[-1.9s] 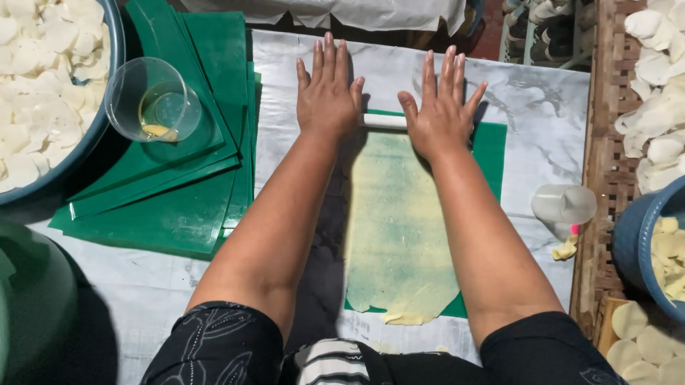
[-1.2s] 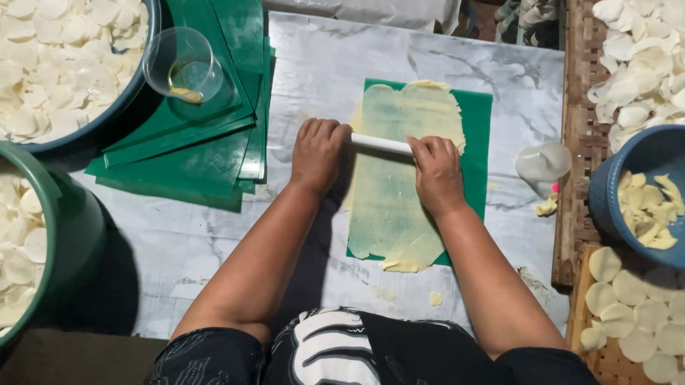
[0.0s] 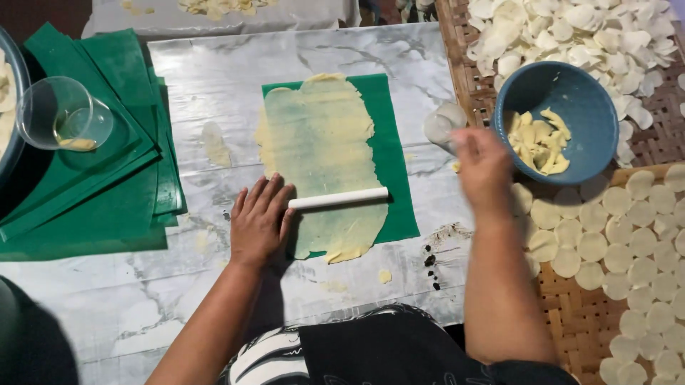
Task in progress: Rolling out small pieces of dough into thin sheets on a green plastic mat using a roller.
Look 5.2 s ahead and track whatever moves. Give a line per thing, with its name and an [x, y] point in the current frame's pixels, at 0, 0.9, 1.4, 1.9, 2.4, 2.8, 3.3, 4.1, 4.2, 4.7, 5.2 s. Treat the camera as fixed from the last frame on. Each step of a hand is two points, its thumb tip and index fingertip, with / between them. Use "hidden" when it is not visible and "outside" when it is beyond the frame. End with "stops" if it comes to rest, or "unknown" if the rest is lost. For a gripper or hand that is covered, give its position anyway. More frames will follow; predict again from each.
white rolling pin: [319, 200] [318, 202] [318, 201] [318, 202] [318, 203] [315, 204] [254, 171] [305, 233] [304, 236] [299, 228] [303, 241]
long piece of yellow dough: hidden hidden [578, 133] [525, 120] [511, 119] [553, 100] [313, 199] [284, 235] stops
left hand: [295, 209]/[291, 185] [293, 212]/[291, 191] [292, 212]/[290, 197] [292, 213]/[290, 198] [291, 213]/[290, 199] [289, 209]/[283, 201] [233, 204]/[223, 205] [274, 232]/[256, 207] [272, 235]/[255, 211] [266, 220]/[245, 198] [265, 231]/[247, 203]
right hand: [452, 139]/[451, 135] [517, 147]/[519, 139] [591, 111]/[586, 115] [519, 125]/[526, 102] [505, 126]/[506, 118] [564, 86]/[588, 78] [317, 191]/[323, 174] [332, 211]/[333, 180] [332, 216]/[331, 183] [318, 203]/[325, 174] [331, 219]/[339, 217]

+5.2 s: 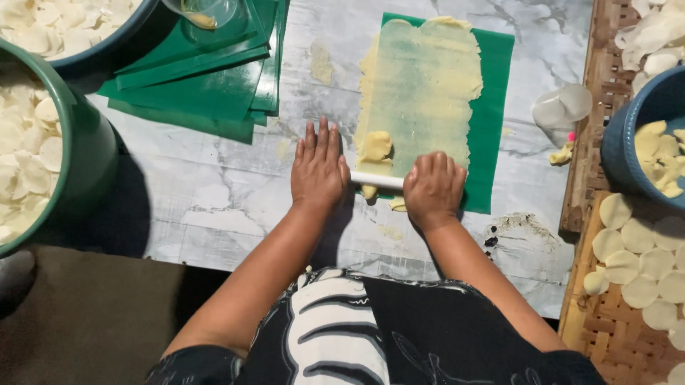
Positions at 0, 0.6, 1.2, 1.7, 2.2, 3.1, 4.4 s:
white rolling pin: [377, 180] [377, 166] [377, 178] [377, 190] [379, 174] [380, 165] [379, 148]
left hand: [344, 158]/[335, 127] [344, 138]/[332, 109] [351, 165]/[339, 135] [349, 173]/[337, 141] [349, 145]/[337, 113] [345, 167]/[345, 149] [349, 143]/[340, 113]
right hand: [412, 167]/[419, 168] [404, 143]/[419, 112] [394, 179]/[415, 147] [403, 204]/[401, 187] [396, 160]/[417, 129] [416, 180]/[414, 163] [394, 156]/[419, 125]

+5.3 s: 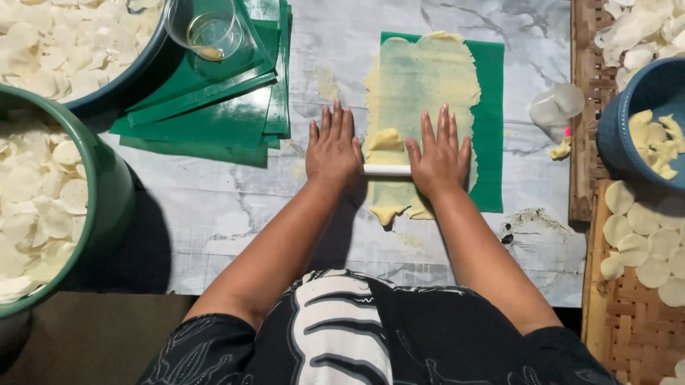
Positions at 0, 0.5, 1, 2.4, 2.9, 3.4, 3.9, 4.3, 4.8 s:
white rolling pin: [387, 170] [389, 182] [391, 173] [393, 141] [392, 143] [394, 145] [391, 145] [391, 142] [395, 131]
long piece of yellow dough: [385, 158] [385, 158] [385, 158] [383, 124] [385, 118] [388, 120] [392, 108] stops
small lump of yellow dough: hidden hidden hidden hidden [390, 123] [394, 124] [426, 82] [394, 46] [399, 46]
left hand: [357, 138]/[347, 111] [364, 162]/[357, 134] [364, 144]/[354, 115] [377, 124]/[377, 104] [379, 128]/[381, 112] [384, 137]/[384, 128] [388, 129]/[381, 129] [383, 127]/[377, 106] [365, 129]/[367, 114]
right hand: [406, 138]/[424, 113] [407, 171]/[423, 139] [405, 152]/[419, 124] [383, 133]/[382, 114] [398, 125]/[404, 118] [399, 131]/[401, 121] [431, 88]/[439, 78] [398, 54]/[401, 28] [418, 144]/[420, 125]

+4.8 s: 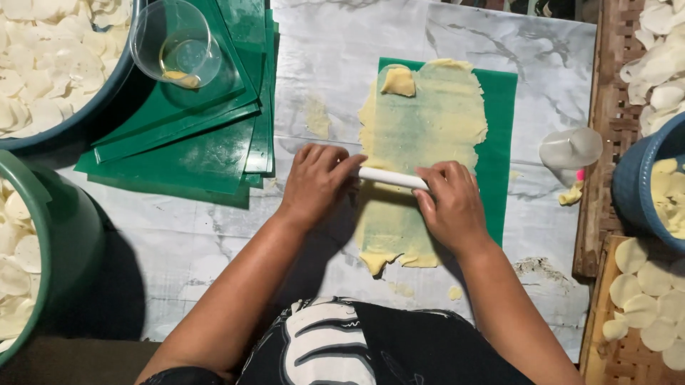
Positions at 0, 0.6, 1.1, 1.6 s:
left hand: [356, 174]/[359, 159] [349, 186]/[344, 151] [357, 166]/[353, 152] [343, 167]/[339, 132]
right hand: [414, 193]/[417, 172] [400, 203]/[421, 167] [418, 184]/[416, 171] [399, 196]/[417, 161]

